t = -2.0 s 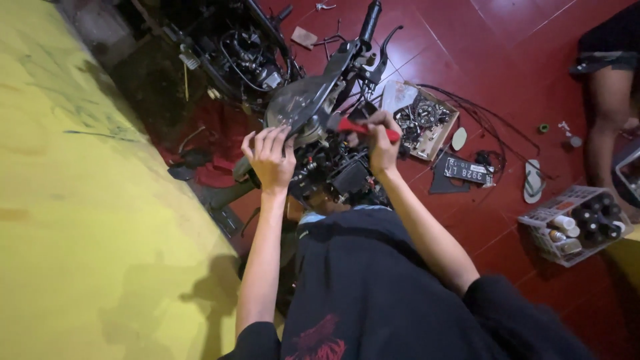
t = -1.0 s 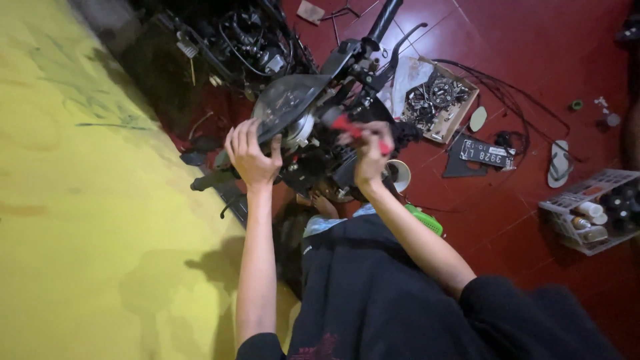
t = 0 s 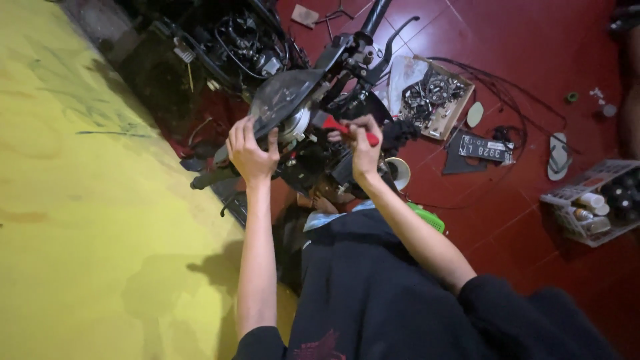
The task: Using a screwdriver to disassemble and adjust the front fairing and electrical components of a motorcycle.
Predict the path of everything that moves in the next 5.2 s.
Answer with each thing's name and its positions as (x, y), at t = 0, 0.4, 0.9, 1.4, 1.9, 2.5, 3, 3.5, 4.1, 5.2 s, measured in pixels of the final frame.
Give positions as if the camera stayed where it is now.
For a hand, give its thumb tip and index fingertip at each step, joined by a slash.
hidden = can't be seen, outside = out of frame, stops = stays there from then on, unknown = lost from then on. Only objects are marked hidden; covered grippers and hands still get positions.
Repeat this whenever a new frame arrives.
red-handled brush: (343, 128) (346, 126) (358, 107) (366, 75) (363, 62) (368, 93) (348, 117) (354, 115) (362, 84) (332, 109)
dark handlebar fairing with speedometer: (284, 102) (285, 97) (275, 103) (274, 104) (274, 107) (274, 107) (275, 102) (283, 100) (280, 107) (274, 112)
left hand: (279, 128)/(256, 117) (278, 126)/(256, 115) (292, 116)/(277, 99) (296, 123)/(276, 100) (297, 123)/(279, 100) (302, 124)/(285, 103) (300, 121)/(283, 102) (302, 123)/(283, 104) (299, 128)/(281, 112) (298, 127)/(280, 109)
right hand: (360, 122)/(357, 122) (358, 125)/(355, 123) (350, 103)/(353, 102) (371, 71)/(372, 70) (367, 62)/(363, 57) (365, 91)/(366, 92) (348, 113)/(349, 111) (348, 113)/(349, 111) (359, 83)/(361, 84) (335, 103)/(336, 100)

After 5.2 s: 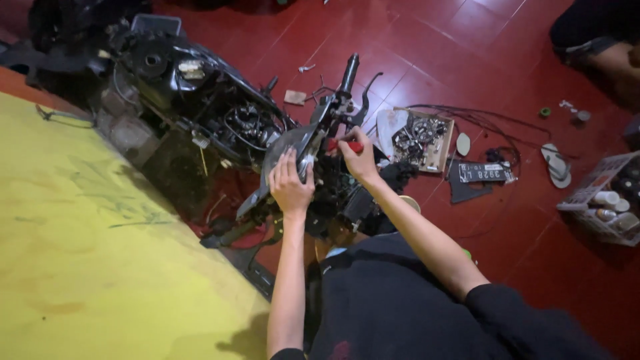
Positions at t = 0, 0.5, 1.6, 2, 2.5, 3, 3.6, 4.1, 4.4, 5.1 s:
red-handled brush: (341, 146) (354, 156) (354, 161) (349, 153) (347, 159) (351, 158) (350, 157) (357, 153) stops
dark handlebar fairing with speedometer: (291, 152) (305, 140) (303, 131) (298, 131) (301, 135) (302, 134) stops
left hand: (312, 163)/(296, 149) (304, 181)/(292, 149) (303, 172)/(293, 141) (303, 168)/(293, 142) (306, 171)/(296, 143) stops
right hand: (343, 140)/(344, 138) (359, 155)/(355, 151) (355, 159)/(349, 155) (348, 156)/(343, 154) (347, 159)/(343, 156) (349, 157)/(345, 154) (346, 159)/(342, 155) (354, 155)/(350, 151) (349, 152)/(344, 148) (353, 157)/(350, 153)

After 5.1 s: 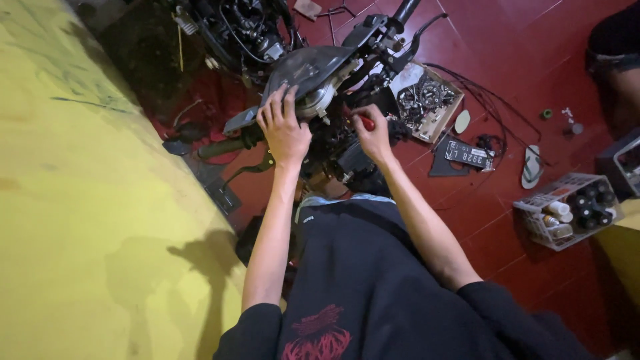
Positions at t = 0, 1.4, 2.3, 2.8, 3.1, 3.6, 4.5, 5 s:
red-handled brush: (357, 117) (351, 122) (323, 128) (341, 132) (345, 119) (354, 117) (363, 108) (370, 110)
right hand: (352, 119)/(350, 114) (349, 127)/(345, 122) (321, 139)/(318, 134) (343, 140)/(340, 135) (346, 126)/(342, 121) (351, 123)/(349, 117) (357, 115)/(353, 110) (370, 110)/(366, 107)

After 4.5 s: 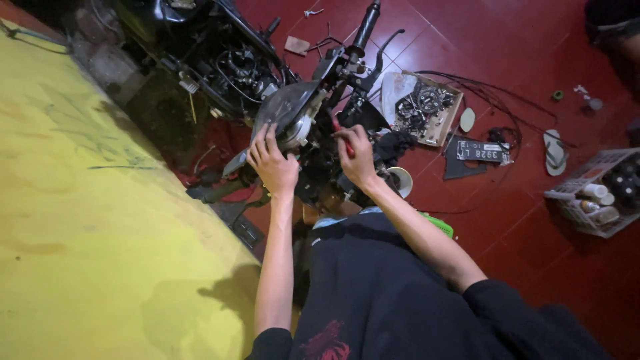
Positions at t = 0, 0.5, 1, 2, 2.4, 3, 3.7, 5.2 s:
red-handled brush: (341, 134) (348, 135) (351, 125) (313, 161) (284, 175) (272, 195) (250, 192) (302, 195)
dark handlebar fairing with speedometer: (287, 112) (282, 113) (281, 113) (248, 142) (246, 138) (260, 128) stops
left hand: (288, 157)/(275, 124) (286, 156)/(273, 124) (288, 157)/(276, 125) (223, 185)/(221, 175) (224, 185)/(219, 172) (217, 179)/(227, 166) (226, 175)/(232, 165) (246, 201)/(238, 196)
right hand: (338, 141)/(332, 137) (349, 135)/(344, 133) (347, 130)/(343, 128) (321, 156)/(319, 156) (286, 175)/(282, 172) (270, 193)/(267, 192) (257, 202)/(249, 199) (302, 198)/(298, 197)

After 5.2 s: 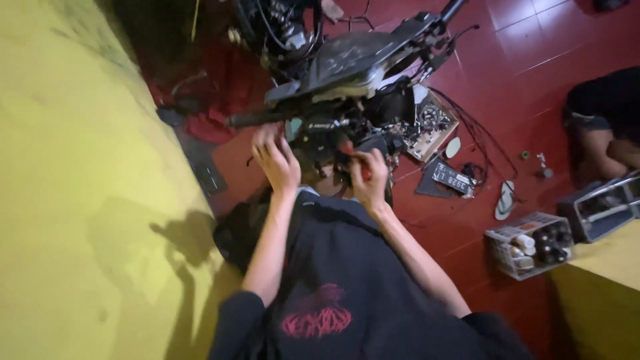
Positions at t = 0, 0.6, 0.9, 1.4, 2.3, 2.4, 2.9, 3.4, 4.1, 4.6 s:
red-handled brush: (355, 158) (362, 134) (365, 127) (366, 119) (403, 128) (398, 125) (371, 117) (378, 108) (380, 119) (369, 98)
left hand: (286, 138)/(278, 129) (313, 95)/(313, 78) (312, 95)/(314, 75) (313, 91)/(312, 73) (315, 95)/(311, 74) (315, 95)/(311, 73) (313, 94)/(311, 73) (312, 94)/(307, 74) (312, 98)/(302, 79) (311, 96)/(302, 77)
right hand: (353, 161)/(350, 158) (361, 133)/(357, 129) (364, 131)/(361, 125) (362, 127)/(362, 121) (402, 134)/(401, 129) (393, 131)/(393, 127) (367, 122)/(368, 119) (372, 118)/(372, 111) (378, 117)/(377, 113) (363, 101)/(363, 97)

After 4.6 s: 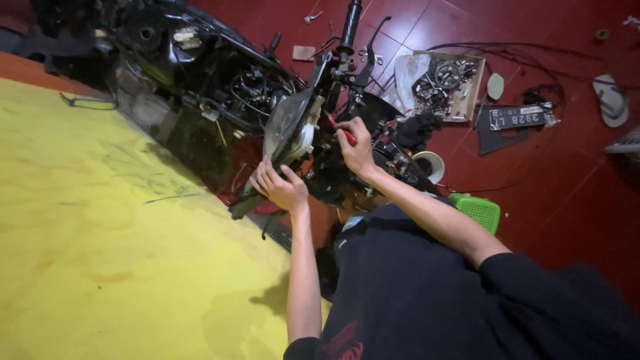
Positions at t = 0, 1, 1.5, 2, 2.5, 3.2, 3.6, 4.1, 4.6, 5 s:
red-handled brush: (339, 128) (339, 146) (335, 151) (336, 162) (359, 166) (356, 171) (359, 175) (360, 185) (356, 186) (345, 204)
dark handlebar fairing with speedometer: (292, 126) (291, 124) (293, 126) (293, 126) (294, 123) (294, 121) (296, 124) (290, 126) (282, 134) (278, 136)
right hand: (337, 133)/(333, 130) (337, 146)/(333, 145) (333, 149)/(330, 147) (334, 165)/(329, 162) (354, 167)/(351, 164) (348, 173)/(346, 171) (353, 176)/(352, 173) (355, 185)/(354, 184) (351, 187)/(349, 186) (343, 204)/(341, 201)

